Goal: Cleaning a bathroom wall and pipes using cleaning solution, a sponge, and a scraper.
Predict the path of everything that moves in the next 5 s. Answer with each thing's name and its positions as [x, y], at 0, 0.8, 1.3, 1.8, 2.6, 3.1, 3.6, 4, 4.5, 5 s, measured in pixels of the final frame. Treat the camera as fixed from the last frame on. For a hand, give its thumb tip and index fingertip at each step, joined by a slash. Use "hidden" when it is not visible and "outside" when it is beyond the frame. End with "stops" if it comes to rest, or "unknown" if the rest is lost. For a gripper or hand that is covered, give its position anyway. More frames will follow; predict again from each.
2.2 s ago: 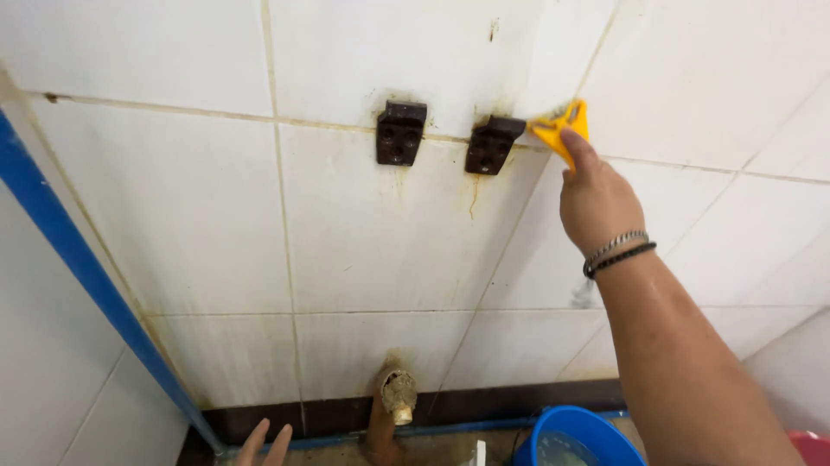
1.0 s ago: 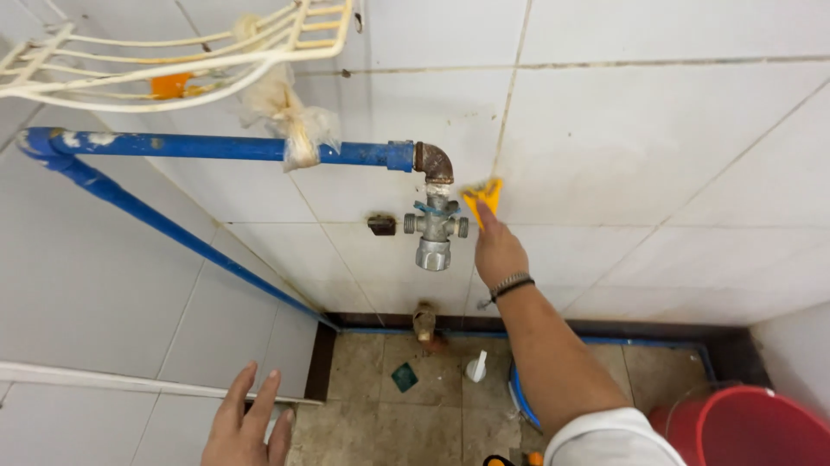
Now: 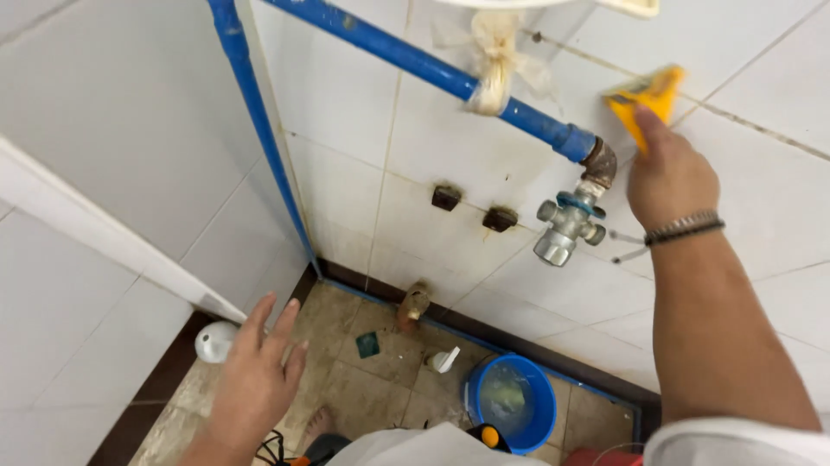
yellow plastic scraper: [646, 111] [650, 180] [539, 163] [570, 190] [537, 190] [551, 214] [549, 217] [555, 224] [549, 199] [551, 216]
left hand: [305, 342]/[294, 299] [302, 317]/[299, 273] [319, 315]/[309, 274] [298, 308]/[286, 268] [238, 320]/[228, 283] [229, 320]/[220, 282] [252, 321]/[248, 283] [259, 320]/[255, 283] [289, 316]/[288, 277] [309, 313]/[312, 274]
right hand: [652, 149]/[653, 115] [652, 217]/[680, 186] [585, 207]/[570, 177] [580, 221]/[589, 192] [541, 225]/[552, 197] [557, 250]/[568, 225] [544, 246]/[556, 221] [552, 251]/[565, 224] [555, 233]/[572, 203] [555, 250]/[571, 224]

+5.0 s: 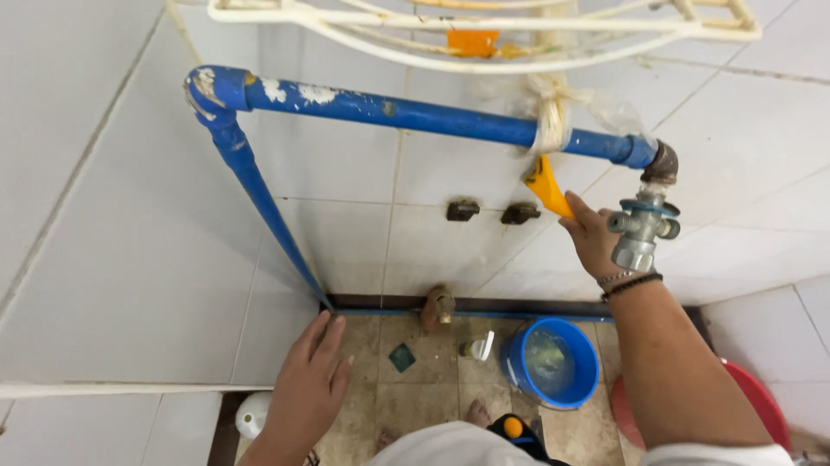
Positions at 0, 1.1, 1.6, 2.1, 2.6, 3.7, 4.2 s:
yellow plastic scraper: [550, 190] [513, 196] [536, 203] [497, 190] [539, 193] [438, 169] [448, 192]
left hand: [350, 361]/[340, 319] [339, 361]/[326, 321] [329, 360]/[317, 320] [336, 362]/[324, 322] [326, 366]/[313, 326] [327, 371]/[313, 331] [322, 381]/[305, 341]
right hand: [562, 221]/[570, 193] [526, 224]/[528, 200] [549, 231]/[552, 206] [514, 220]/[518, 194] [552, 218]/[557, 193] [455, 198]/[461, 169] [466, 221]/[471, 196]

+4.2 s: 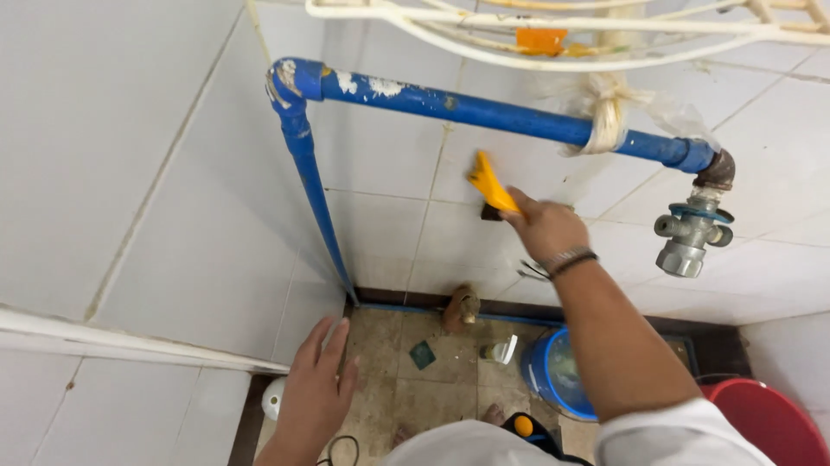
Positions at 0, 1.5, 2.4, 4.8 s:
yellow plastic scraper: [492, 186] [602, 189] [566, 194] [546, 140]
left hand: [355, 364]/[341, 324] [365, 364]/[355, 325] [493, 340]/[489, 301] [598, 186]/[571, 162]
right hand: [509, 217]/[516, 192] [609, 219]/[621, 191] [577, 221]/[584, 194] unknown

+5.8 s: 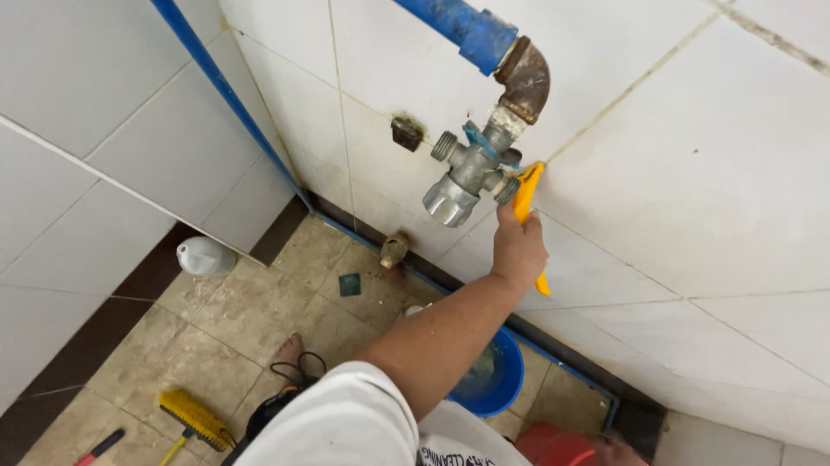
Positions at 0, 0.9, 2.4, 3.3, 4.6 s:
yellow plastic scraper: [525, 210] [503, 206] [539, 181] [546, 181] [501, 144]
left hand: [533, 213]/[518, 195] [497, 206]/[512, 208] [531, 185]/[545, 184] [546, 189]/[561, 187] [490, 151]/[503, 156]
right hand: [604, 415]/[609, 395] [520, 232]/[519, 205] [547, 169]/[554, 170] [560, 170]/[568, 164] [496, 133]/[509, 124]

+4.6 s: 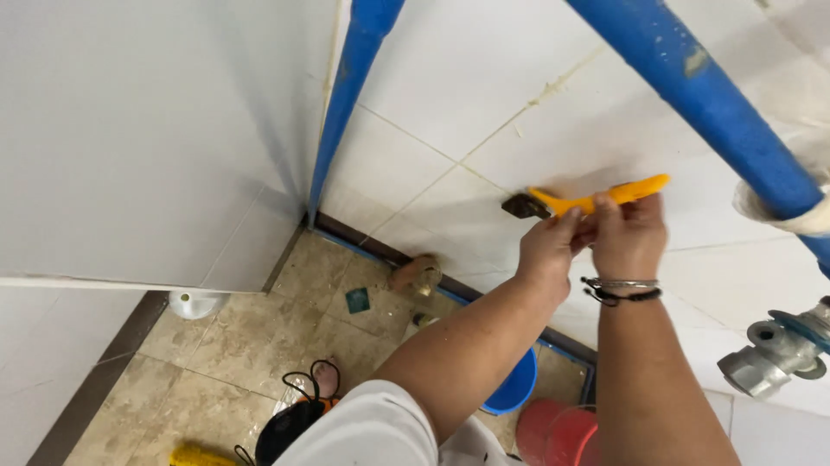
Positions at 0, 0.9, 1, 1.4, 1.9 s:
yellow plastic scraper: [594, 202] [597, 219] [610, 206] [610, 212] [618, 216]
left hand: [575, 205]/[585, 209] [575, 217]/[587, 220] [581, 214]/[591, 219] [577, 215]/[594, 222] [578, 216]/[595, 226]
right hand: [598, 195]/[612, 186] [608, 210]/[623, 204] [614, 207]/[631, 197] [589, 223]/[606, 209] [588, 221]/[608, 208]

